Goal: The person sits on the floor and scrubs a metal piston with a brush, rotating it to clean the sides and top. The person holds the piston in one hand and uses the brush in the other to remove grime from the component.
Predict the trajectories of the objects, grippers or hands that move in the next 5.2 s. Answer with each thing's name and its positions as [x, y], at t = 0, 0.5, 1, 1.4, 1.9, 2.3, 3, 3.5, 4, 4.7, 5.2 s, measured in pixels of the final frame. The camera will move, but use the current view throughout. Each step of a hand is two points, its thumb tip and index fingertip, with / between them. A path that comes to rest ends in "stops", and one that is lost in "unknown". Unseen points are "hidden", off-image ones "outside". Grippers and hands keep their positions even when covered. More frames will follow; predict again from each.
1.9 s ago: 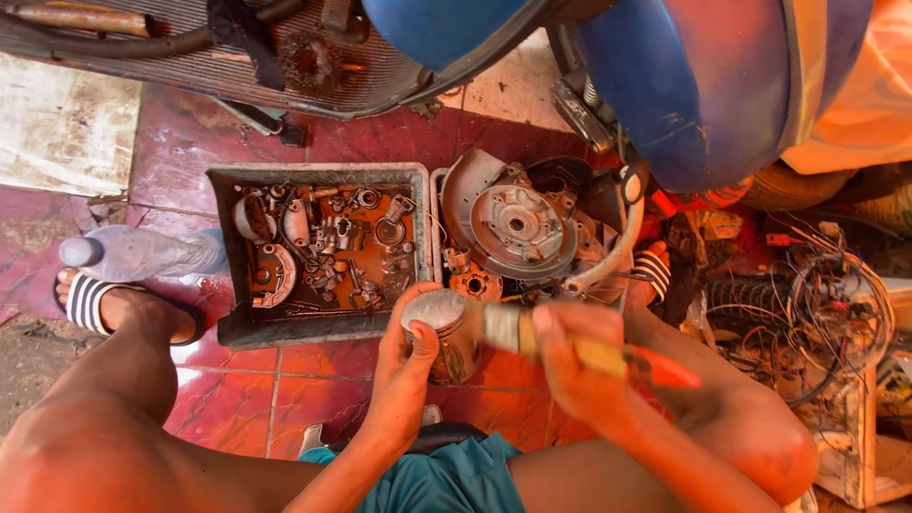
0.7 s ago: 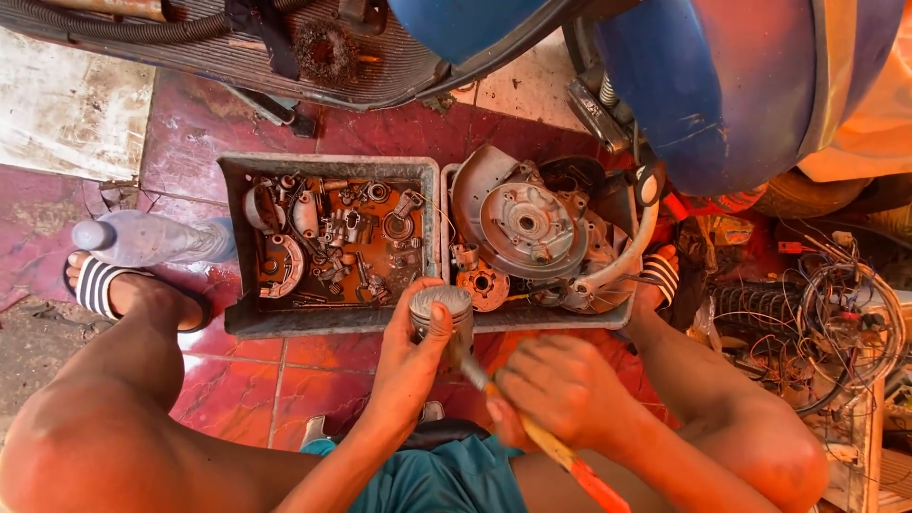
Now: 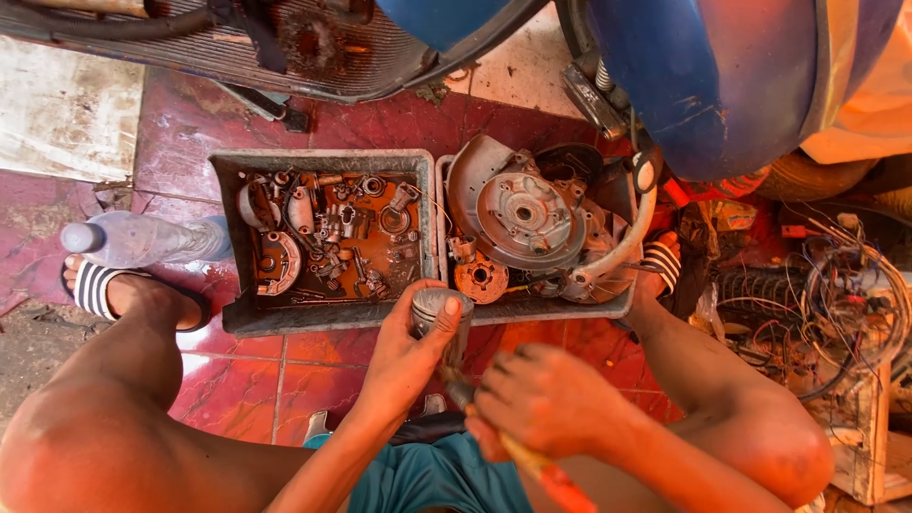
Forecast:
metal piston: [446, 326] [444, 335] [438, 331] [451, 338] [452, 336] [452, 341] [451, 340] [445, 341] [450, 350] stops
paintbrush with yellow and red handle: [510, 439] [542, 391] [510, 436] [570, 360] [580, 327] [573, 348] [563, 361] [579, 345] [558, 391] [573, 387] [568, 405]
left hand: [456, 301]/[454, 302] [443, 299]/[455, 301] [431, 295]/[447, 295] [436, 306]/[467, 296] [417, 299]/[465, 296] [430, 315]/[460, 300] [427, 313]/[459, 296] [424, 312]/[450, 293] [423, 309]/[468, 306] stops
right hand: [475, 412]/[493, 412] [514, 344]/[520, 353] [479, 406]/[503, 404] [540, 334]/[551, 377] [549, 291]/[542, 340] [542, 321]/[539, 360] [528, 316]/[542, 356] [541, 309]/[548, 354] [519, 366]/[507, 345] [532, 355]/[525, 340] [525, 380]/[521, 351]

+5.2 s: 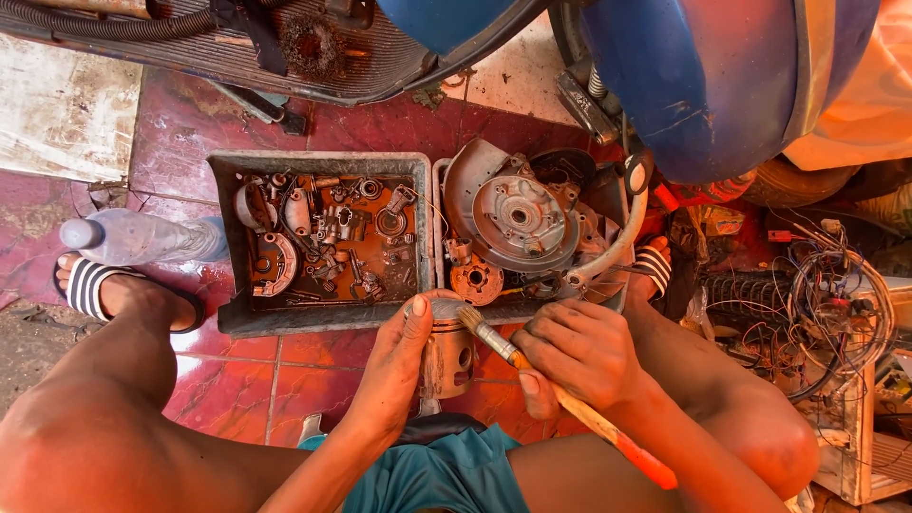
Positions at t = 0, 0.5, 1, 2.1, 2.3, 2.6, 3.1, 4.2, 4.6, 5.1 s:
metal piston: [447, 348] [449, 355] [448, 349] [440, 340] [440, 340] [443, 336] [439, 340] [424, 346] [419, 346] [427, 362]
paintbrush with yellow and red handle: [564, 396] [588, 364] [582, 357] [559, 384] [554, 393] [547, 418] [530, 434] [504, 451] [502, 451] [540, 421]
left hand: [423, 300]/[462, 305] [437, 310]/[470, 308] [425, 304]/[464, 307] [421, 296]/[452, 304] [427, 297]/[453, 305] [440, 301]/[455, 305] [437, 296]/[448, 307] [415, 291]/[443, 311] [411, 291]/[441, 311] [422, 305]/[461, 327]
right hand: [523, 371]/[518, 345] [551, 331]/[531, 338] [547, 318]/[545, 344] [512, 342]/[516, 343] [512, 357]/[508, 360] [504, 379]/[506, 390] [489, 400]/[502, 407] [474, 427]/[481, 416] [475, 432]/[478, 409] [509, 381]/[506, 372]

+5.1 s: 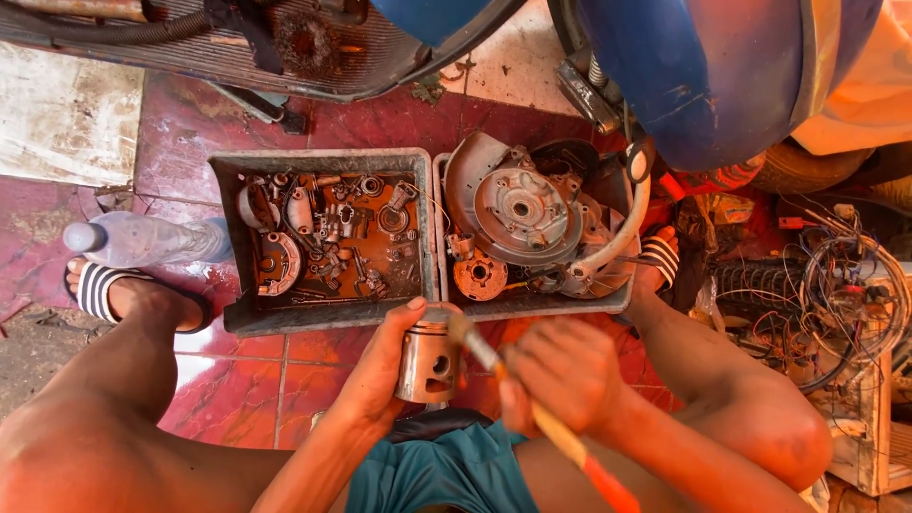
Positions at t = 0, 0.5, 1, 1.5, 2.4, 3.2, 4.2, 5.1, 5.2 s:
metal piston: [429, 356] [431, 353] [438, 346] [447, 359] [438, 351] [437, 345] [436, 353] stops
paintbrush with yellow and red handle: [542, 413] [511, 424] [490, 459] [528, 428] [482, 455] [486, 452] [523, 418] [532, 423] [505, 448]
left hand: [422, 299]/[462, 321] [429, 305]/[447, 314] [446, 312]/[447, 321] [454, 325]/[458, 333] [434, 313]/[445, 323] [433, 312]/[446, 317] [422, 308]/[449, 316] [416, 307]/[455, 317] [412, 311]/[448, 310]
right hand: [509, 374]/[507, 365] [486, 402]/[491, 386] [464, 446]/[489, 440] [497, 391]/[506, 388] [464, 451]/[490, 445] [470, 443]/[487, 430] [497, 382]/[502, 378] [498, 386]/[501, 381] [478, 432]/[492, 419]

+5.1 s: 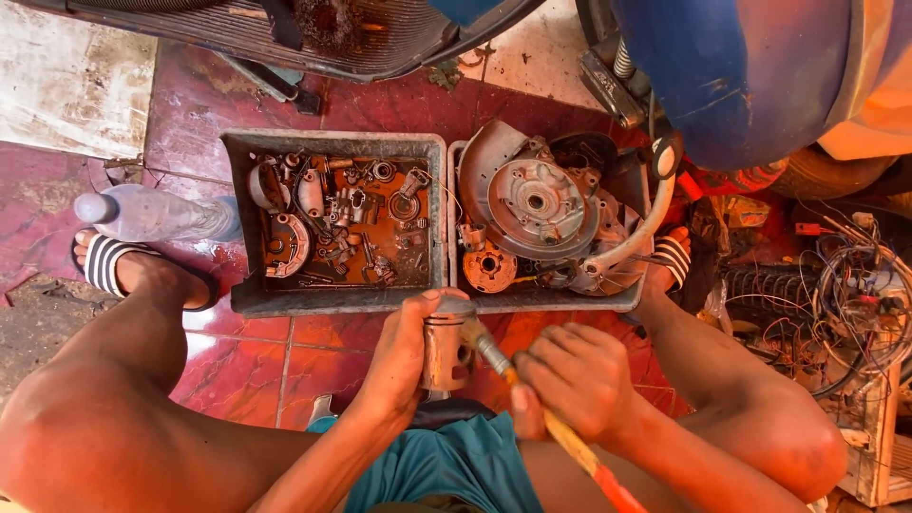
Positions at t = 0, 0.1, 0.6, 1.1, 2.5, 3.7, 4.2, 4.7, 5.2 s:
metal piston: [447, 343] [444, 340] [444, 340] [461, 304] [450, 315] [448, 316] stops
paintbrush with yellow and red handle: [549, 419] [519, 443] [514, 440] [567, 361] [499, 445] [507, 425] [523, 412] [499, 428] [505, 418]
left hand: [430, 296]/[470, 308] [426, 300]/[462, 300] [427, 291]/[464, 306] [427, 281]/[453, 267] [445, 289]/[451, 281] [439, 291]/[440, 295] [439, 299]/[433, 299] [450, 298]/[445, 278] [458, 306]/[446, 286]
right hand: [516, 380]/[517, 376] [493, 426]/[505, 413] [492, 427]/[502, 400] [529, 319]/[550, 347] [471, 433]/[484, 409] [479, 392]/[493, 389] [493, 371]/[498, 372] [456, 398]/[489, 395] [479, 372]/[493, 377]

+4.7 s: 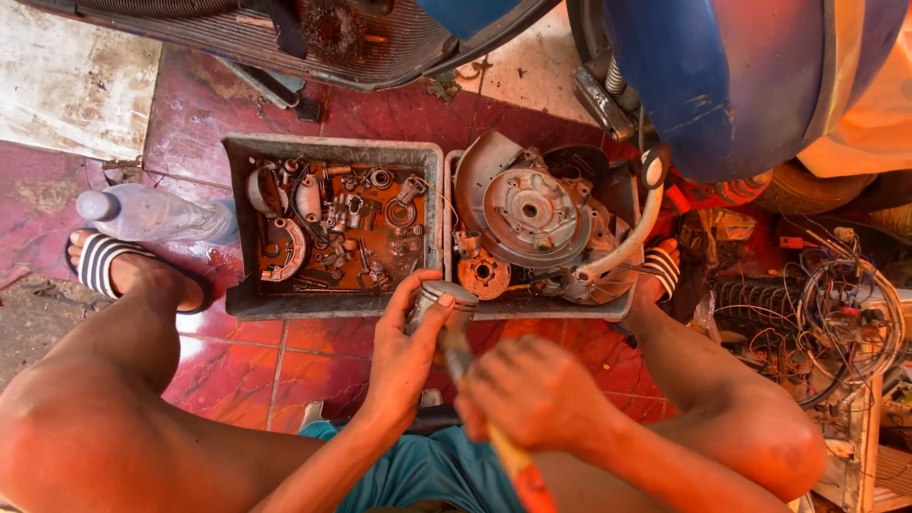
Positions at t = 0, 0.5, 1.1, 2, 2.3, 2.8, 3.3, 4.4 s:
metal piston: [446, 316] [442, 318] [444, 324] [446, 334] [445, 330] [445, 342] [448, 333] [457, 347]
paintbrush with yellow and red handle: [496, 425] [502, 415] [514, 402] [512, 400] [494, 436] [511, 408] [481, 451] [525, 402]
left hand: [449, 299]/[444, 280] [457, 307]/[445, 287] [451, 304]/[446, 292] [451, 308]/[447, 299] [444, 307]/[441, 297] [444, 307]/[443, 302] [450, 310]/[446, 301] [448, 319]/[452, 308]
right hand: [454, 395]/[486, 393] [477, 370]/[490, 375] [480, 359]/[496, 366] [483, 353]/[496, 359] [460, 397]/[483, 400] [486, 360]/[501, 375] [439, 419]/[466, 415] [494, 358]/[498, 377]

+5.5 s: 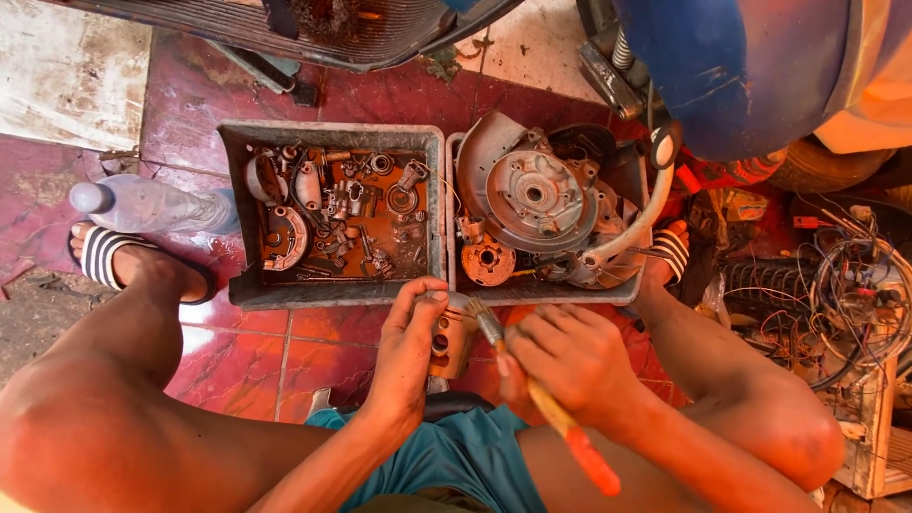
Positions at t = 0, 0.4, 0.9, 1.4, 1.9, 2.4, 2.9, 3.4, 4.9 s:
paintbrush with yellow and red handle: [542, 395] [541, 394] [492, 445] [540, 408] [499, 432] [516, 433] [512, 430] [480, 447] [518, 443]
left hand: [442, 297]/[447, 296] [437, 296]/[445, 296] [432, 294]/[436, 288] [435, 293]/[443, 291] [430, 296]/[442, 288] [422, 296]/[438, 289] [430, 296]/[440, 289] [445, 303]/[445, 296] [429, 294]/[429, 285]
right hand: [510, 348]/[512, 352] [512, 345]/[519, 355] [462, 423]/[481, 417] [505, 366]/[507, 362] [461, 442]/[492, 409] [491, 397]/[498, 392] [486, 402]/[499, 391] [448, 431]/[470, 422] [486, 416]/[490, 400]

